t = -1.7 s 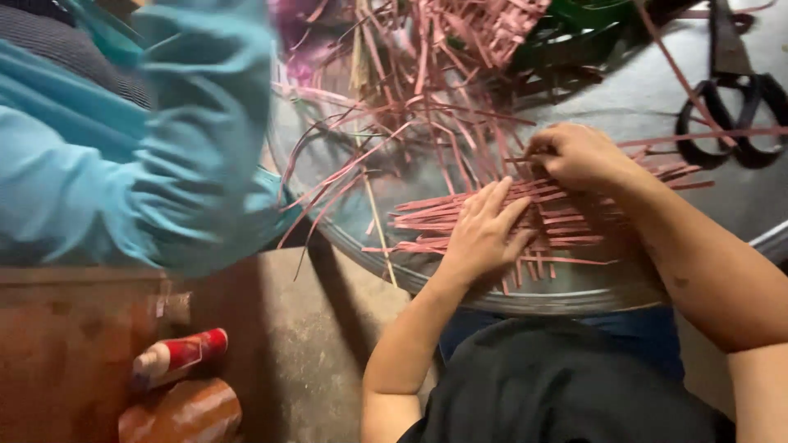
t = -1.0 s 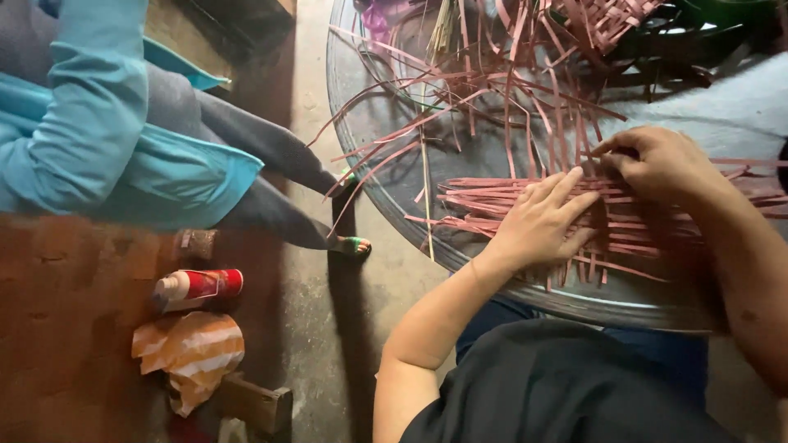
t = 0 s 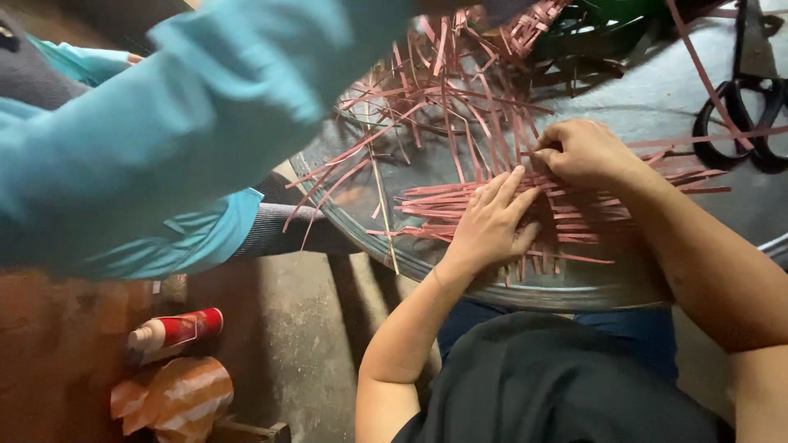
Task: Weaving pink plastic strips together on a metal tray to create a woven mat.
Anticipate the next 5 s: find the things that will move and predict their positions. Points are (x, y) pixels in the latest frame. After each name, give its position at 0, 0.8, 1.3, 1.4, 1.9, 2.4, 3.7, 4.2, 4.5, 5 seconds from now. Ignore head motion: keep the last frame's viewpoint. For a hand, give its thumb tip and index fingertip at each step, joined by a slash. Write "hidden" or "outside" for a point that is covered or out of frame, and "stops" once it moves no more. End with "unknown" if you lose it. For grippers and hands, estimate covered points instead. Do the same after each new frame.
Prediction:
pink woven mat: (539, 217) (537, 218) (540, 218) (540, 216) (531, 217) (529, 220) (524, 218) stops
long pink plastic strip: (659, 143) (683, 140) (697, 138) (701, 136) (680, 132) (667, 130) (654, 121) (648, 122) (643, 116) (642, 126)
left hand: (534, 228)/(536, 190) (532, 231)/(539, 191) (537, 226)/(540, 190) (538, 221)/(539, 185) (507, 170)/(507, 167) (509, 166)/(515, 159) (496, 162)/(499, 151) (501, 162)/(503, 149) (496, 149)/(500, 138) (507, 153)/(510, 157)
right hand: (538, 154)/(539, 154) (539, 165)/(562, 159) (548, 167)/(561, 153) (539, 161)/(549, 152) (550, 162)/(548, 150) (542, 156)/(540, 146) (538, 179)/(529, 174) (526, 165)/(518, 160) (530, 166)/(528, 161) (526, 160)/(528, 159)

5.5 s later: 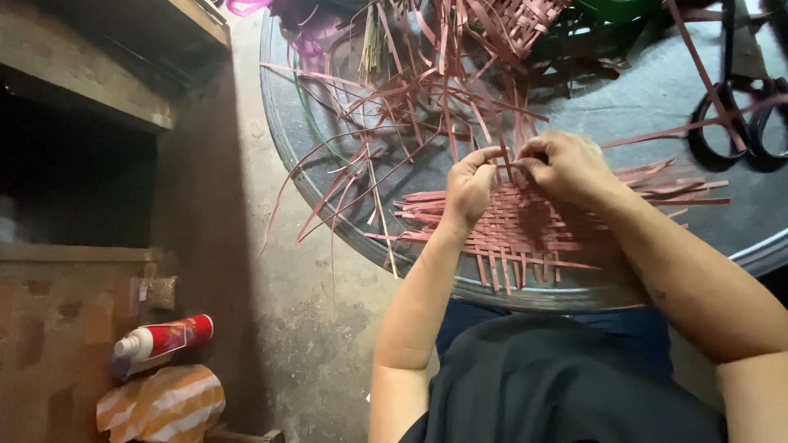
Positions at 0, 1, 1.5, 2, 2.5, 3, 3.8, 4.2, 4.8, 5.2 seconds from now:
pink woven mat: (520, 219) (517, 221) (513, 221) (511, 219) (513, 221) (512, 221) (512, 221) (508, 222) stops
long pink plastic strip: (640, 137) (637, 131) (623, 133) (619, 130) (620, 130) (619, 132) (620, 134) (604, 145) (597, 133) (592, 134)
left hand: (496, 167)/(509, 153) (489, 174)/(483, 176) (486, 169)/(485, 175) (490, 165)/(486, 166) (488, 175)/(488, 173) (485, 174)/(490, 161) (470, 176)/(471, 177) (465, 179)/(466, 183) (454, 156)/(454, 162) (465, 157)/(458, 154)
right hand: (520, 163)/(519, 160) (520, 165)/(516, 159) (511, 175)/(502, 172) (520, 175)/(507, 169) (511, 167)/(508, 165) (510, 167)/(510, 164) (511, 163)/(503, 150) (494, 184)/(490, 174) (490, 178)/(484, 171) (494, 177)/(485, 171)

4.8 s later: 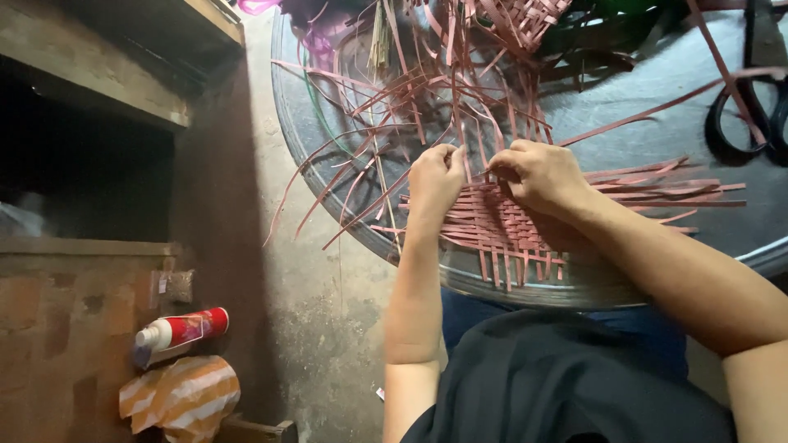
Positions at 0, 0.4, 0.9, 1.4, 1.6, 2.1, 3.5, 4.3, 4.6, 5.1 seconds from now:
long pink plastic strip: (609, 127) (605, 128) (605, 127) (608, 139) (612, 141) (614, 145) (578, 155) (570, 157) (570, 158) (552, 164)
thin pink plastic strip: (392, 188) (392, 188) (392, 188) (392, 188) (392, 188) (392, 188) (395, 175) (402, 75) (398, 81) (398, 81)
left hand: (463, 151)/(464, 157) (474, 152)/(467, 148) (464, 181)/(473, 162) (464, 176)/(475, 165) (466, 175)/(474, 163) (464, 172)/(467, 150) (408, 167)/(399, 160) (444, 108)/(450, 101) (452, 176)/(454, 171) (443, 181)/(446, 180)
right hand: (499, 173)/(493, 166) (503, 172)/(495, 166) (494, 167)/(495, 166) (489, 167)/(495, 167) (495, 169)/(495, 160) (506, 197)/(517, 152) (503, 200)/(526, 157) stops

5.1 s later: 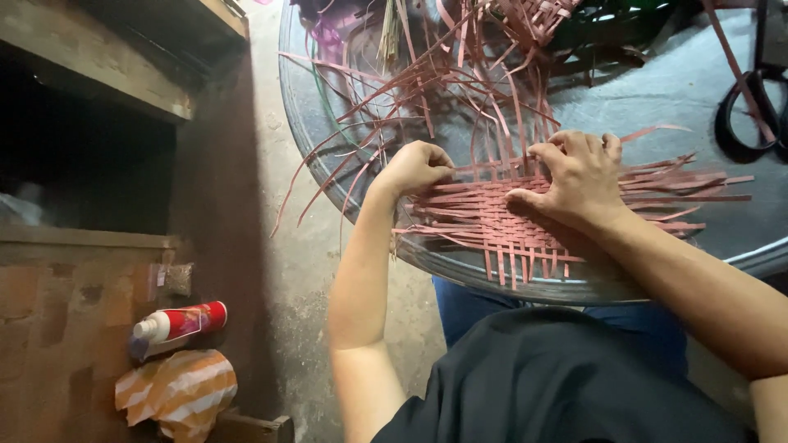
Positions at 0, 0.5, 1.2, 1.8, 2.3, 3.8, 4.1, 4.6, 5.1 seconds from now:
pink woven mat: (517, 218) (519, 215) (534, 216) (532, 216) (531, 218) (536, 213) (537, 214) (538, 215) (545, 215)
long pink plastic strip: (560, 159) (551, 160) (560, 161) (554, 164) (552, 173) (550, 178) (550, 179) (545, 178) (552, 177)
left hand: (451, 175)/(453, 174) (499, 191)/(500, 161) (512, 197)/(513, 160) (520, 198)/(513, 154) (518, 196)/(516, 166) (523, 191)/(519, 179) (523, 192)/(518, 183) (520, 193)/(518, 172) (548, 233)/(542, 187)
right hand: (511, 196)/(535, 152) (518, 198)/(537, 144) (536, 202)/(559, 151) (533, 202)/(541, 155) (535, 201)/(545, 166) (539, 200)/(545, 176) (541, 200)/(546, 177) (546, 232)/(571, 163) (561, 236)/(588, 161)

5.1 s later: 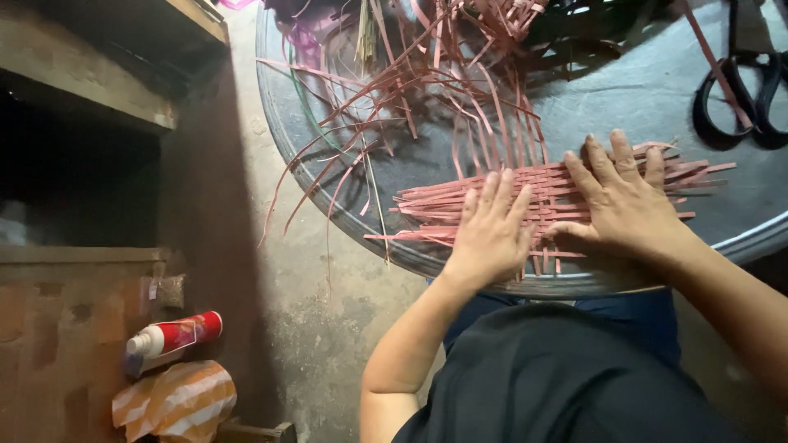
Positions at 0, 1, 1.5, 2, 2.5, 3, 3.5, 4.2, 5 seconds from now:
pink woven mat: (529, 209) (521, 212) (516, 216) (522, 213) (520, 211) (520, 211) (520, 208) (520, 208) (511, 210)
long pink plastic strip: (310, 143) (304, 143) (348, 142) (646, 87) (655, 91) (660, 57) (696, 123) (687, 130) (673, 102)
left hand: (534, 228)/(525, 182) (537, 244)/(522, 205) (547, 248)/(520, 197) (549, 246)/(527, 188) (537, 138)/(543, 129) (531, 134)/(532, 122) (531, 150)/(520, 140) (525, 155)/(521, 136) (511, 147)/(513, 152)
right hand: (547, 230)/(569, 153) (386, 133)/(387, 134) (416, 104)/(422, 121) (660, 117)/(634, 77) (621, 120)/(597, 101) (572, 126)/(553, 118) (586, 127)/(581, 131) (577, 130)/(551, 132) (570, 128)/(568, 124)

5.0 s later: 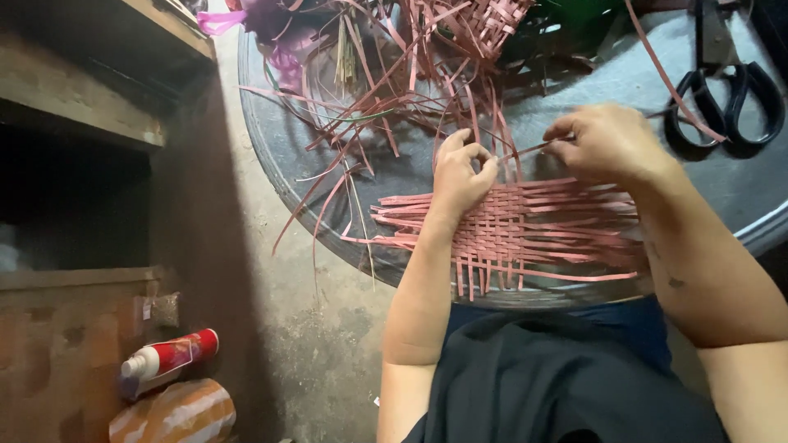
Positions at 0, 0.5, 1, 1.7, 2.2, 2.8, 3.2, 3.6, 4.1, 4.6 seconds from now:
pink woven mat: (492, 226) (490, 229) (494, 229) (495, 231) (486, 230) (488, 232) (485, 232) (489, 234) (490, 234) (512, 229)
long pink plastic strip: (640, 121) (618, 120) (612, 111) (610, 107) (615, 111) (618, 125) (614, 133) (612, 134) (616, 140) (611, 104)
left hand: (490, 163)/(493, 167) (489, 170)/(487, 172) (499, 159)/(493, 153) (505, 159)/(496, 152) (490, 171)/(485, 170) (488, 172)/(484, 169) (495, 163)/(489, 155) (464, 140)/(473, 111) (489, 253)/(483, 216) (531, 254)/(504, 200)
right hand: (546, 145)/(544, 140) (512, 164)/(505, 156) (517, 169)/(511, 166) (510, 173)/(510, 171) (513, 167)/(515, 166) (515, 164)/(515, 166) (500, 159)/(510, 165) (500, 160)/(512, 167) (497, 163)/(506, 166) (507, 157)/(515, 156)

